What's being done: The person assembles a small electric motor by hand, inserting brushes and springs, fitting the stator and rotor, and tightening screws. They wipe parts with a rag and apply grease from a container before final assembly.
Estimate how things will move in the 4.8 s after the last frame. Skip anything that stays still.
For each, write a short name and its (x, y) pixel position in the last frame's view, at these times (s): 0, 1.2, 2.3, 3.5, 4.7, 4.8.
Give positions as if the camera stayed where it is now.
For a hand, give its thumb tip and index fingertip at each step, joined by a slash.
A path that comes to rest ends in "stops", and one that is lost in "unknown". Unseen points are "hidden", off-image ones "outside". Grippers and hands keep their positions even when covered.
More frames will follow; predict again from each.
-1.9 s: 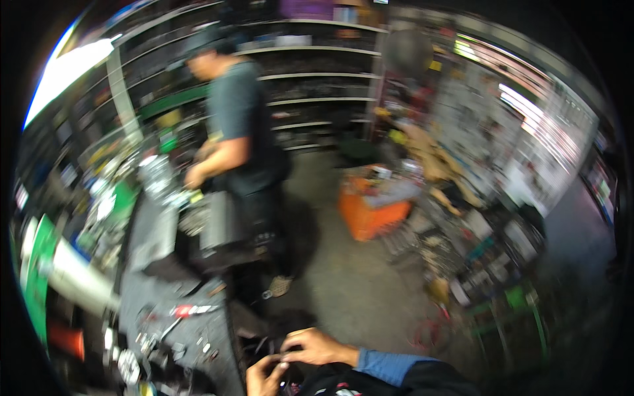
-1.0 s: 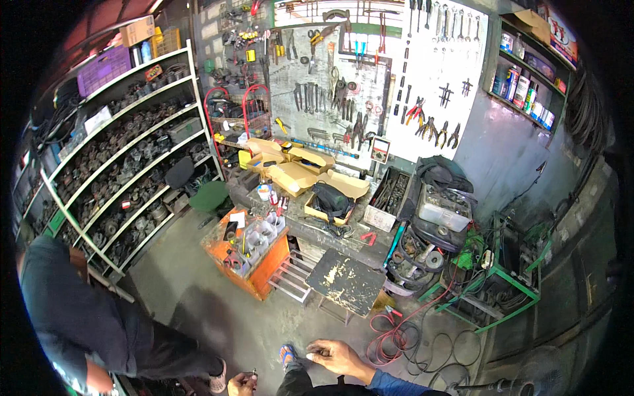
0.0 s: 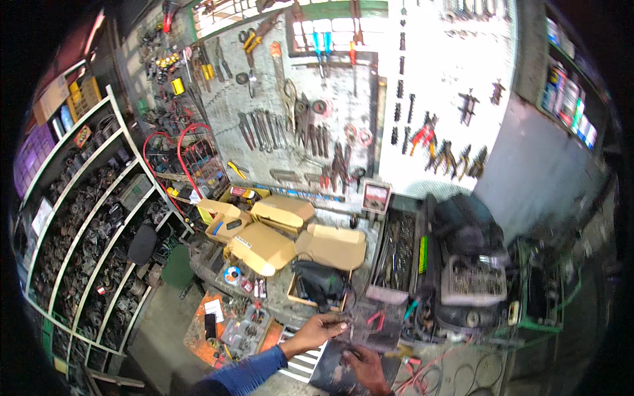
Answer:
black electrical tape roll: (301, 106) (295, 104) outside hidden hidden hidden
long steel bolt: (351, 333) hidden outside hidden hidden hidden
left hand: (346, 324)/(350, 319) (298, 106)/(282, 101) outside unknown
right hand: (348, 353)/(347, 354) (387, 384)/(385, 382) outside unknown

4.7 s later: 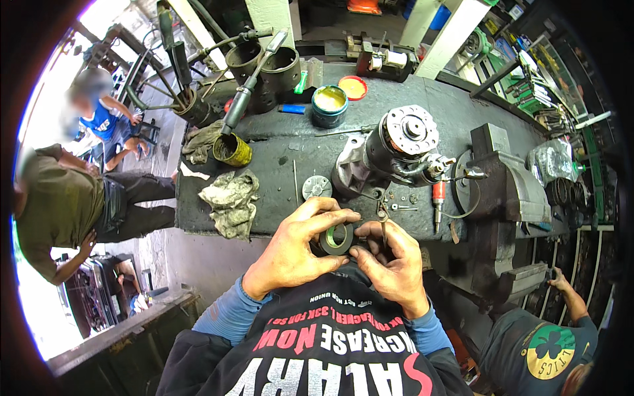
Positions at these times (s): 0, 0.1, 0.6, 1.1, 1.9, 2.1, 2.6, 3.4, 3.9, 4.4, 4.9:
black electrical tape roll: (336, 237) (331, 233) (331, 231) (348, 226) (374, 235) (373, 232) (374, 226) (371, 228) (368, 229) (364, 231) (372, 237)
long steel bolt: (383, 234) (376, 237) (353, 241) (387, 225) (413, 229) (423, 233) (422, 237) (417, 244) (413, 241) (417, 243) (400, 255)
left hand: (342, 262)/(356, 217) (335, 258)/(352, 215) (333, 253)/(354, 213) (352, 255)/(361, 208) (364, 262)/(366, 234) (363, 260)/(363, 234) (363, 255)/(367, 233) (362, 257)/(369, 235) (358, 257)/(366, 235) (356, 259)/(361, 237) (358, 263)/(370, 245)
right hand: (356, 250)/(360, 237) (352, 248)/(354, 233) (356, 244)/(360, 224) (369, 242)/(370, 217) (376, 238)/(387, 212) (383, 242)/(394, 219) (379, 251)/(393, 235) (381, 249)/(393, 236) (380, 248)/(390, 241) (388, 252)/(395, 241) (387, 248)/(397, 244)

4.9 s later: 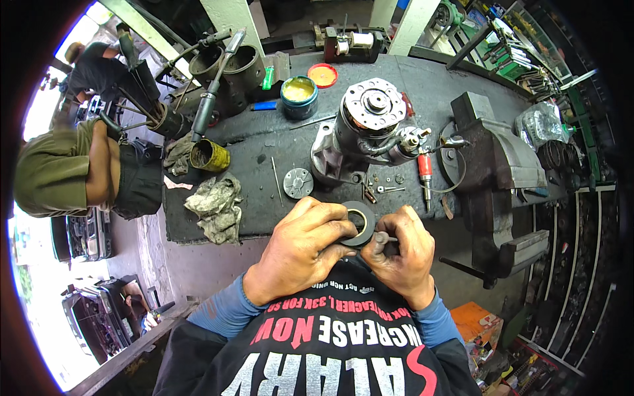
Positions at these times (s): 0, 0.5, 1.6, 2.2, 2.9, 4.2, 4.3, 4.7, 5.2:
black electrical tape roll: (355, 224) (357, 226) (325, 202) (331, 199) (315, 197) (287, 216) (288, 218) (324, 248) (298, 227)
long steel bolt: (386, 239) (405, 239) hidden hidden (360, 174) (322, 207) (319, 213) (328, 216) (340, 220)
left hand: (344, 252)/(352, 232) (347, 256)/(351, 232) (331, 238)/(321, 219) (337, 238)/(326, 213) (327, 228)/(305, 204) (310, 251)/(287, 227) (311, 253)/(289, 227) (324, 292)/(310, 257) (316, 270)/(299, 239)
right hand: (372, 232)/(381, 227) (373, 239)/(383, 231) (355, 206)/(352, 195) (358, 206)/(357, 193) (340, 201)/(343, 195) (321, 223)/(315, 205) (323, 224)/(317, 209) (327, 234)/(324, 212) (334, 237)/(329, 218)

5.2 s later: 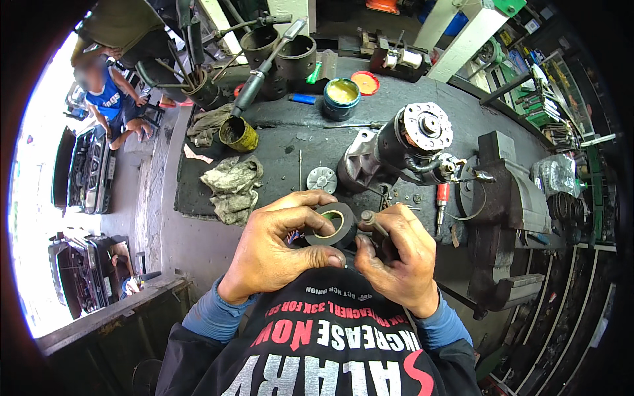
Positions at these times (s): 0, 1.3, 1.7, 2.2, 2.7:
black electrical tape roll: (331, 224) (375, 224) (374, 227) (365, 231) (358, 232)
long steel bolt: (373, 225) (402, 213) (433, 242) (380, 249) (416, 240)
left hand: (340, 268)/(328, 235) (362, 244)/(348, 225) (366, 252)/(367, 234) (365, 265)/(362, 241) (359, 267)/(356, 242)
right hand: (363, 240)/(365, 221) (395, 238)/(402, 223) (405, 246)/(412, 235) (380, 250)/(394, 241) (394, 248)/(403, 237)

